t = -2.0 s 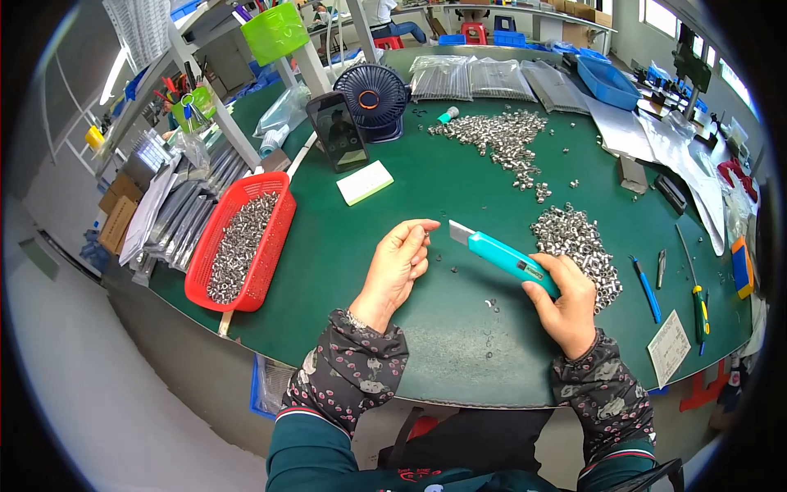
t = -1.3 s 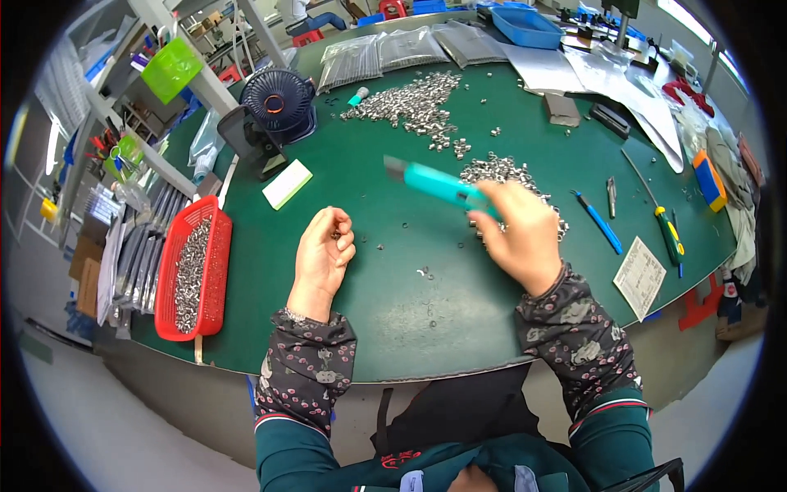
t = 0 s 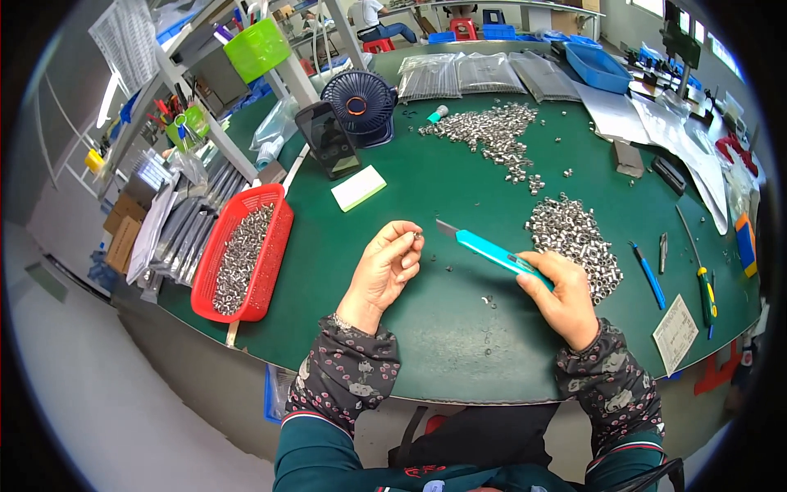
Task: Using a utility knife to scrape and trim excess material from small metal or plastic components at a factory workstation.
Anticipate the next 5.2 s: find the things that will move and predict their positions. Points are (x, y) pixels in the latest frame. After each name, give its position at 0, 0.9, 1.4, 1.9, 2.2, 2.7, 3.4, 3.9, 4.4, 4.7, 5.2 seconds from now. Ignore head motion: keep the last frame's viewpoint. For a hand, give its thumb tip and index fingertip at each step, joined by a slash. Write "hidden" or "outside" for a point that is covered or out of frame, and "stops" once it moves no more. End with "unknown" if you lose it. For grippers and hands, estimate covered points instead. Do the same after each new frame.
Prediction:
teal utility knife: (494, 253) (482, 266) (482, 265) (489, 257) (481, 269) (482, 271) (479, 273) (497, 245) (492, 257) (482, 270) (481, 272)
small silver metal part: (417, 235) (426, 244) (428, 245) (421, 243) (422, 245) (426, 251) (427, 255) (415, 239) (420, 238) (422, 242) (424, 245)
left hand: (407, 235)/(412, 231) (421, 240)/(427, 241) (422, 240)/(428, 246) (414, 235)/(425, 249) (415, 236)/(423, 243) (422, 239)/(427, 250) (425, 239)/(421, 261) (408, 231)/(416, 246) (413, 236)/(419, 236) (413, 235)/(418, 232) (418, 239)/(423, 241)
right hand: (521, 280)/(523, 261) (512, 289)/(516, 267) (517, 288)/(522, 261) (520, 284)/(527, 258) (514, 292)/(519, 268) (514, 292)/(519, 268) (518, 292)/(521, 265) (533, 273)/(536, 242) (524, 283)/(526, 263) (513, 293)/(511, 277) (510, 294)/(508, 278)

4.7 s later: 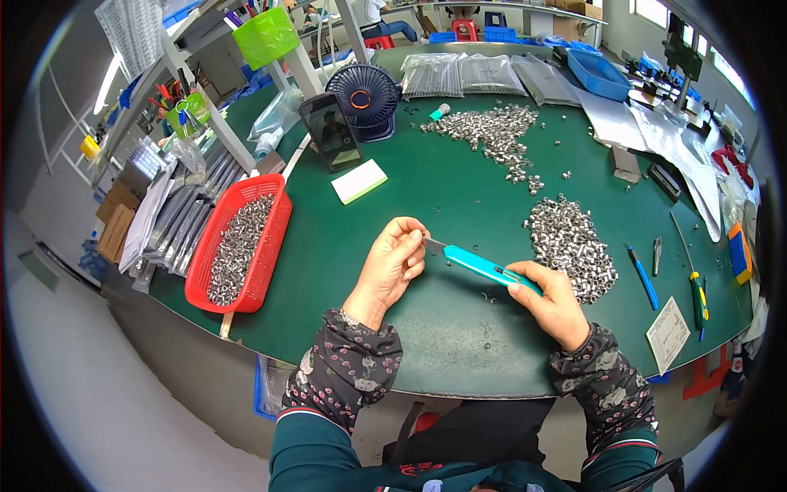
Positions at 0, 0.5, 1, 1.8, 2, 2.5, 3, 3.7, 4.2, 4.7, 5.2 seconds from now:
teal utility knife: (482, 266) (481, 268) (498, 239) (481, 268) (482, 268) (492, 250) (486, 262) (486, 271) (509, 230) (581, 180) (567, 188)
left hand: (415, 229)/(420, 227) (419, 234)/(424, 236) (411, 228)/(421, 239) (412, 229)/(425, 234) (417, 230)/(426, 242) (411, 228)/(419, 248) (414, 232)/(425, 228) (419, 237)/(427, 242) (412, 228)/(423, 247) (508, 224)/(505, 219) (519, 226)/(510, 225)
right hand: (512, 290)/(510, 274) (509, 291)/(507, 275) (531, 274)/(537, 246) (511, 290)/(510, 272) (512, 290)/(515, 269) (527, 281)/(532, 254) (517, 286)/(520, 264) (516, 292)/(511, 275) (537, 265)/(545, 237) (588, 223)/(599, 205) (580, 232)/(591, 211)

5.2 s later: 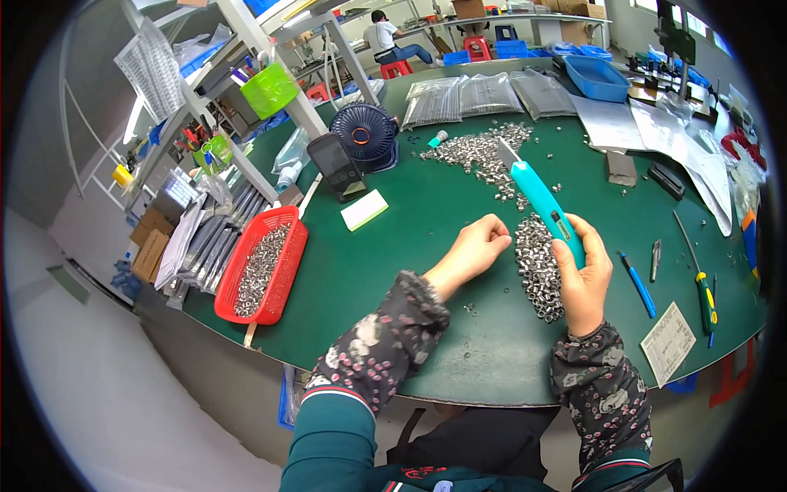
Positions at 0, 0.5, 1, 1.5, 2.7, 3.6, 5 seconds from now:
teal utility knife: (541, 200) (475, 249) (448, 266) (446, 273) (448, 274) (453, 267) (450, 276)
small silver metal part: (509, 239) (402, 239) (390, 241) (401, 250) stops
left hand: (509, 242)/(501, 241) (397, 239)/(404, 236) (385, 238)/(393, 236) (391, 241)/(400, 245) (393, 244)/(402, 245) stops
right hand: (556, 243)/(568, 221) (505, 279)/(507, 261) (475, 285)/(476, 269) (473, 291)/(473, 275) (474, 292)/(476, 275) (479, 288)/(481, 268) (474, 294)/(476, 280)

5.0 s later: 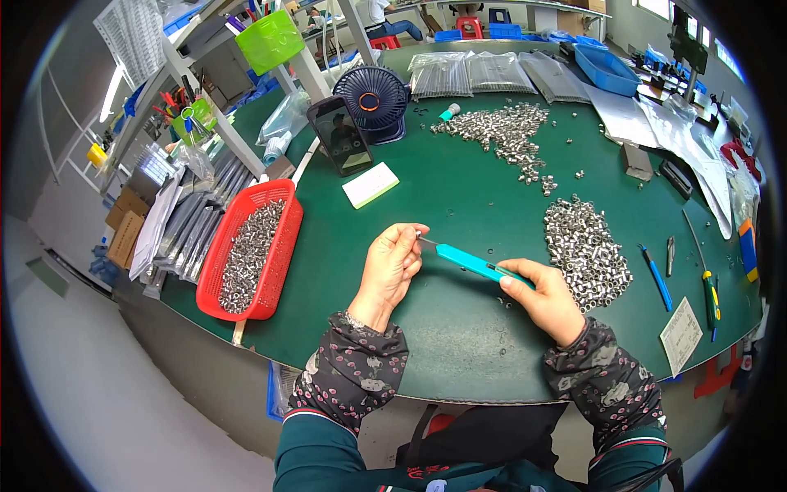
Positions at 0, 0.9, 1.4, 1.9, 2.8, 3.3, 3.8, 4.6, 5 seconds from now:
teal utility knife: (475, 264) (473, 263) (486, 245) (476, 261) (585, 168) (590, 169) (579, 172) (487, 261) (487, 263)
small silver metal part: (418, 234) (415, 233) (412, 231) (410, 231) (432, 249) hidden hidden hidden hidden
small silver metal part: hidden hidden hidden hidden hidden (532, 217) (510, 232) (426, 230) (427, 232)
left hand: (408, 227)/(423, 230) (404, 225)/(416, 230) (404, 224)/(419, 233) (401, 224)/(416, 225) (440, 222)/(440, 236) (528, 224)/(528, 215) (509, 236)/(503, 230) (417, 229)/(427, 223) (419, 231)/(425, 227)
right hand: (503, 285)/(501, 269) (502, 287)/(502, 265) (514, 274)/(517, 252) (505, 285)/(506, 263) (595, 215)/(596, 196) (600, 212)/(602, 193) (588, 215)/(591, 195) (518, 285)/(517, 265) (516, 284)/(513, 266)

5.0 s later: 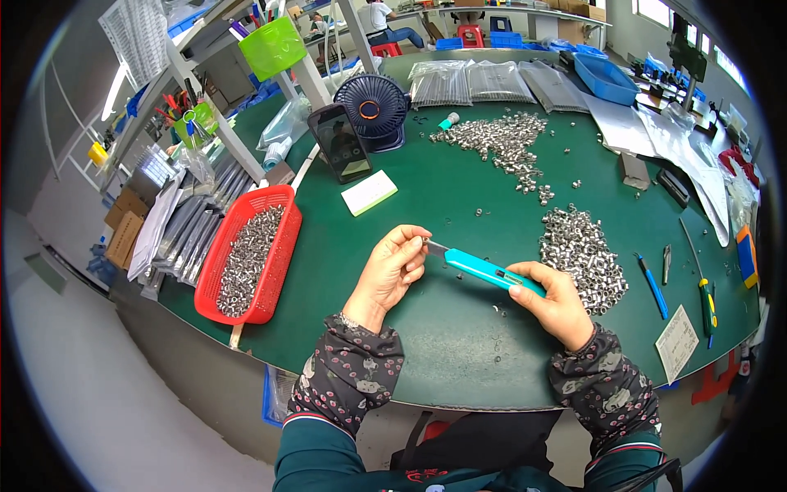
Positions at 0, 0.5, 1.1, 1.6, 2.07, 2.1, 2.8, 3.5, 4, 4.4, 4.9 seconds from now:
teal utility knife: (484, 271) (480, 268) (492, 259) (486, 266) (487, 272) (487, 271) (485, 271) (490, 264) (475, 267) (498, 246) (486, 265)
right hand: (512, 292)/(510, 274) (518, 294)/(519, 266) (521, 288)/(522, 265) (515, 291)/(513, 274) (514, 293)/(515, 273) (514, 293)/(518, 269) (512, 293)/(512, 276) (517, 288)/(520, 268) (512, 290)/(501, 285) (524, 282)/(531, 256) (513, 290)/(514, 272)

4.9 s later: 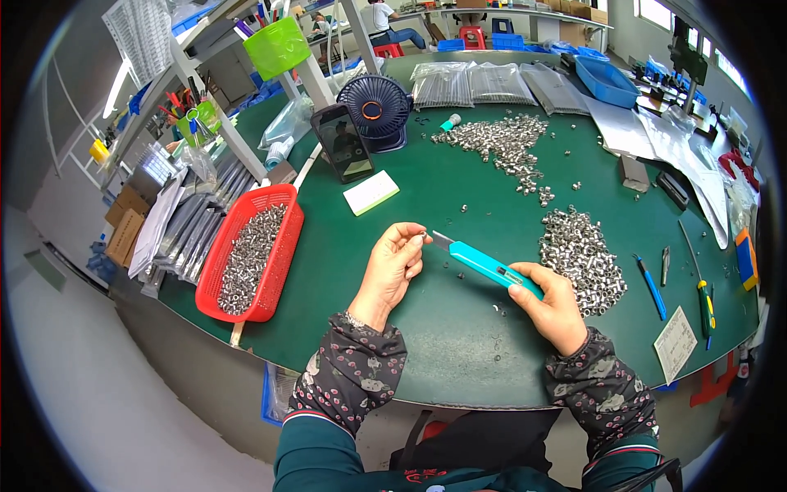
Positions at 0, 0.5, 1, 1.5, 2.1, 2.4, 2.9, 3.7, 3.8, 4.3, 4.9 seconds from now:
teal utility knife: (487, 266) (509, 236) (538, 215) (508, 241) (491, 267) (488, 271) (484, 275) (486, 273) (486, 276) (482, 270) (492, 267)
small silver metal part: (464, 208) (460, 205) (456, 203) (437, 228) (430, 237) (428, 242) (425, 241) (426, 246) (426, 247) (425, 252) (422, 238)
left hand: (419, 237)/(423, 228) (419, 238)/(424, 234) (460, 210)/(450, 202) (432, 228)/(437, 223) (422, 237)/(428, 235) (423, 238)/(429, 235) (418, 237)/(424, 236) (416, 234)/(426, 250) (416, 235)/(425, 250) (423, 242)/(423, 263) (415, 237)/(424, 232)
right hand: (513, 291)/(514, 273) (533, 272)/(536, 253) (553, 255)/(556, 236) (531, 272)/(533, 253) (514, 292)/(514, 275) (513, 294)/(512, 277) (510, 295)/(507, 283) (515, 297)/(516, 274) (514, 297)/(515, 276) (521, 297)/(523, 269) (520, 292)/(523, 269)

